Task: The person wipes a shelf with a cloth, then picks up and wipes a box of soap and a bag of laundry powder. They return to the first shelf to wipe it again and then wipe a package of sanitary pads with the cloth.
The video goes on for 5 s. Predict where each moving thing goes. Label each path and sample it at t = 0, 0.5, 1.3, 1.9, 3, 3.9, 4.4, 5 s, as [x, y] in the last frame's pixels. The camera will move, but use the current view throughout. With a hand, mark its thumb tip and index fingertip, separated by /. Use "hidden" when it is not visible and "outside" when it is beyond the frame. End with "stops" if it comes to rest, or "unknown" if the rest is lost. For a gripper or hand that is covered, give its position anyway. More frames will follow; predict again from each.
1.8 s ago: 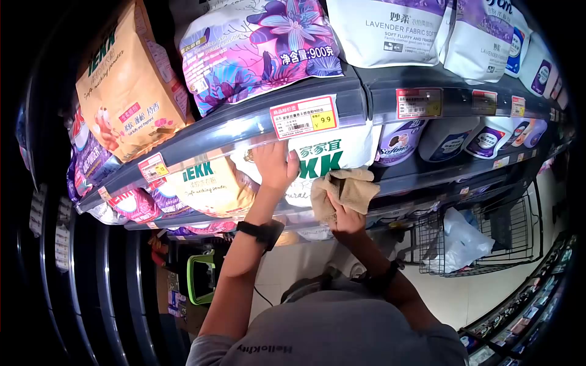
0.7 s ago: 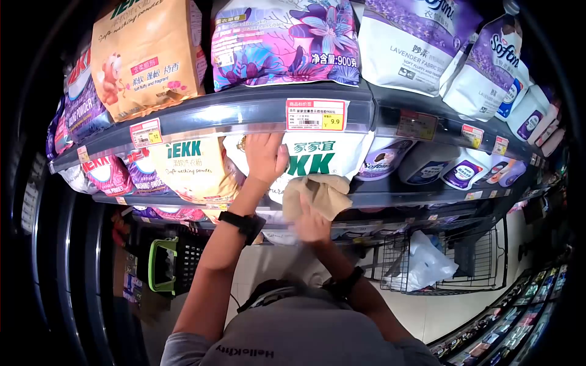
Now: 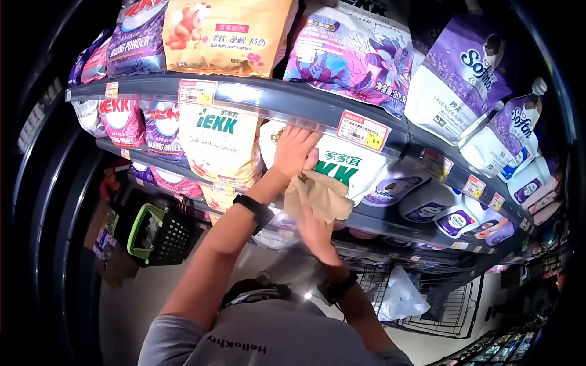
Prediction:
beige cleaning cloth: [318, 196] [338, 164] [271, 149] [227, 152] [252, 144] [236, 144] [210, 175] [208, 185]
left hand: [315, 146]/[321, 127] [315, 153]/[312, 127] [243, 188]/[239, 163] [200, 133]/[196, 112] [201, 139]/[201, 119] [192, 138]/[200, 123] stops
right hand: [300, 213]/[302, 188] [313, 176]/[322, 146] [249, 171]/[251, 144] [222, 175]/[213, 154] [239, 153]/[245, 145] [220, 142]/[224, 121] [202, 184]/[209, 165] [203, 185]/[201, 168]

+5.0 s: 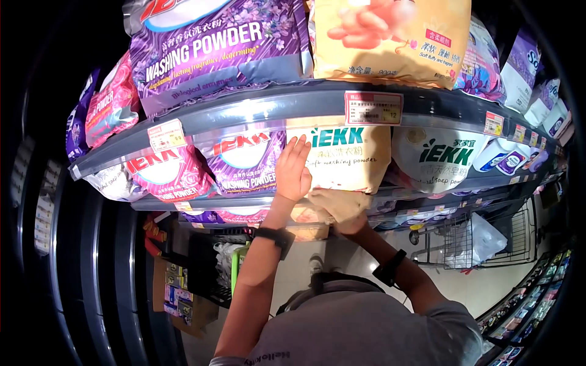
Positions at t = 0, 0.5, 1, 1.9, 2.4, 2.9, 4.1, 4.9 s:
beige cleaning cloth: [337, 206] [352, 166] [428, 154] [455, 183] [442, 187] [364, 320] outside outside
left hand: [304, 165]/[309, 141] [304, 165]/[309, 141] [311, 168]/[312, 143] [408, 168]/[409, 143] [414, 190]/[408, 168] [341, 349]/[333, 347] outside unknown
right hand: [328, 208]/[323, 191] [340, 194]/[335, 171] [408, 164]/[416, 147] [444, 185]/[454, 167] [432, 206]/[432, 188] [367, 303]/[355, 308] outside unknown

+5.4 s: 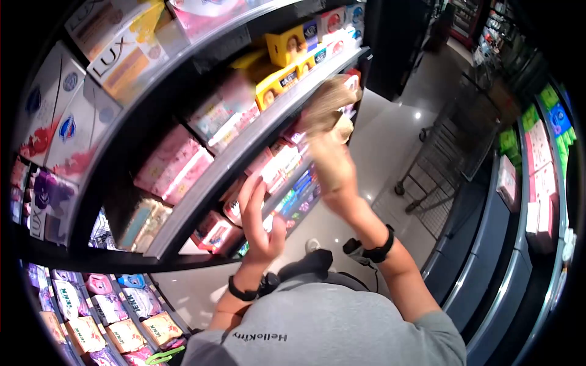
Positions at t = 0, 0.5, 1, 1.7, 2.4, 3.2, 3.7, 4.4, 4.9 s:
beige cleaning cloth: [328, 110] [288, 126] [340, 75] [361, 70] [277, 151] [291, 116] [203, 202] [228, 173] [236, 166]
left hand: [278, 210]/[266, 180] [282, 166]/[264, 146] [336, 95]/[343, 69] [361, 76]/[361, 64] [282, 170]/[273, 152] [295, 136]/[285, 118] [213, 230]/[185, 219] [237, 188]/[209, 184] [244, 183]/[218, 178]
right hand: [314, 164]/[310, 141] [281, 145]/[265, 130] [340, 94]/[333, 77] [348, 87]/[348, 74] [288, 165]/[272, 150] [293, 145]/[280, 129] [218, 221]/[202, 216] [249, 193]/[234, 189] [255, 188]/[233, 181]

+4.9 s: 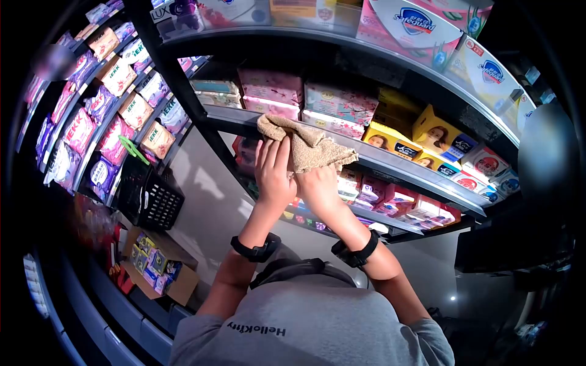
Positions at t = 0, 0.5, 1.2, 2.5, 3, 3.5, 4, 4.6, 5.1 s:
beige cleaning cloth: [307, 145] [339, 164] [325, 173] [394, 180] [385, 180] [395, 182] [394, 182] [361, 218] [395, 220]
blue and pink floral package: [340, 103] [340, 103] [340, 103] [340, 103] [340, 103] [340, 103] [340, 103] [343, 99] [345, 147]
left hand: [294, 159]/[286, 134] [325, 184]/[332, 166] [329, 197]/[334, 187] [339, 171]/[346, 152] [332, 161]/[342, 148] [326, 159]/[334, 145] [329, 167]/[335, 145] [343, 112]/[339, 84] [342, 149]/[354, 133]
right hand: [296, 170]/[292, 148] [326, 182]/[326, 167] [327, 201]/[323, 194] [383, 201]/[388, 175] [381, 205]/[381, 178] [381, 202]/[387, 180] [378, 200]/[389, 175] [376, 213]/[371, 201] [417, 222]/[411, 205]

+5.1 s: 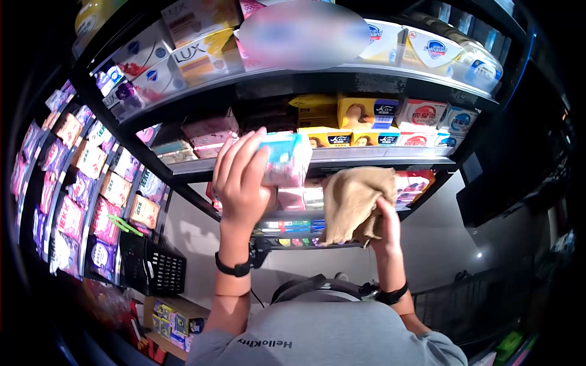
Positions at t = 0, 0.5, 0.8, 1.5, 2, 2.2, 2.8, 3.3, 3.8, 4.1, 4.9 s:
beige cleaning cloth: [357, 203] [324, 222] [334, 215] [349, 209] [357, 204] [357, 198] [338, 198] [324, 182] [317, 175] [324, 212] [323, 222]
blue and pink floral package: [278, 158] [300, 215] [311, 244] [324, 243] [327, 214] [328, 210] [291, 188] [283, 185] [288, 173] [296, 183] [287, 196]
left hand: [268, 160]/[266, 144] [296, 225]/[293, 221] [308, 230]/[303, 219] [346, 247]/[311, 214] [345, 238]/[289, 165] [342, 238]/[295, 172] [312, 203]/[284, 156] [304, 192]/[293, 155] [286, 178]/[306, 157] [260, 165]/[298, 133] [300, 214]/[277, 158]
right hand: [378, 196]/[368, 185] [358, 253]/[320, 222] [354, 237]/[328, 206] [405, 206]/[352, 196] [325, 241]/[333, 192] [324, 226]/[347, 187] [330, 220]/[332, 191] [322, 210]/[319, 178] [321, 205]/[306, 173] [324, 223]/[317, 208] [318, 239]/[312, 215]

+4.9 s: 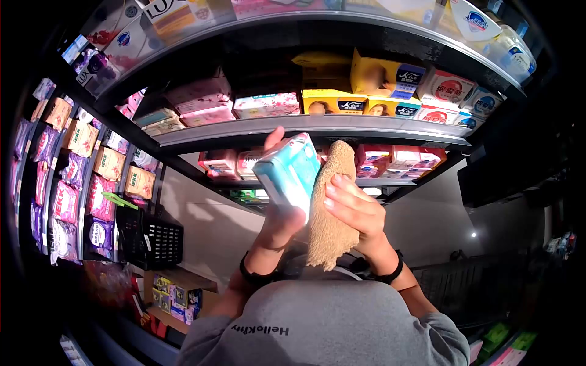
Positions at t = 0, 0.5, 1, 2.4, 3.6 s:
beige cleaning cloth: [331, 207] [337, 179] [361, 161] [347, 223] [445, 211]
blue and pink floral package: [288, 174] [307, 199] [320, 197] [313, 205] [430, 224]
left hand: [307, 205]/[277, 127] [332, 235]/[294, 172] [344, 228]/[294, 171] [339, 211]/[331, 178] [430, 223]/[441, 196]
right hand: [325, 225]/[319, 198] [331, 208]/[310, 170] [350, 196]/[352, 149] [382, 242]/[344, 190] [420, 200]/[421, 163]

